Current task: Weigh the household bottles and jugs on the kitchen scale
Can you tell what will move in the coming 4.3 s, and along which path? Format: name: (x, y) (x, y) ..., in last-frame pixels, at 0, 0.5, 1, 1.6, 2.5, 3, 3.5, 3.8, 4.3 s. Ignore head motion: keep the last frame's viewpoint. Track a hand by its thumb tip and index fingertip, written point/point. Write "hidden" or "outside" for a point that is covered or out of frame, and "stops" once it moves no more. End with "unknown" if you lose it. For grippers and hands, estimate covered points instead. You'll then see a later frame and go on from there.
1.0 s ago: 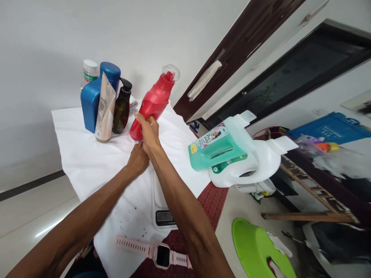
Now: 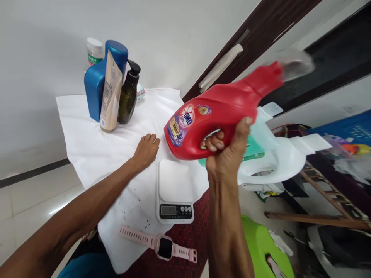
red OMO detergent jug: (223, 112) (251, 162) (233, 167) (220, 162) (260, 182) (258, 180) stops
beige cosmetic tube: (111, 93) (111, 93) (111, 93) (111, 93) (111, 93) (111, 93) (111, 93) (111, 86) (155, 113)
left hand: (155, 146)/(158, 145) (156, 146)/(158, 145) (157, 146)/(158, 145) (158, 146)/(159, 143) (159, 146)/(159, 143) (160, 146)/(158, 143) (146, 125)/(135, 109) (124, 105)/(110, 95) (159, 137)/(148, 133)
right hand: (254, 113)/(223, 138) (317, 196)/(259, 212) (279, 206)/(239, 218) unknown

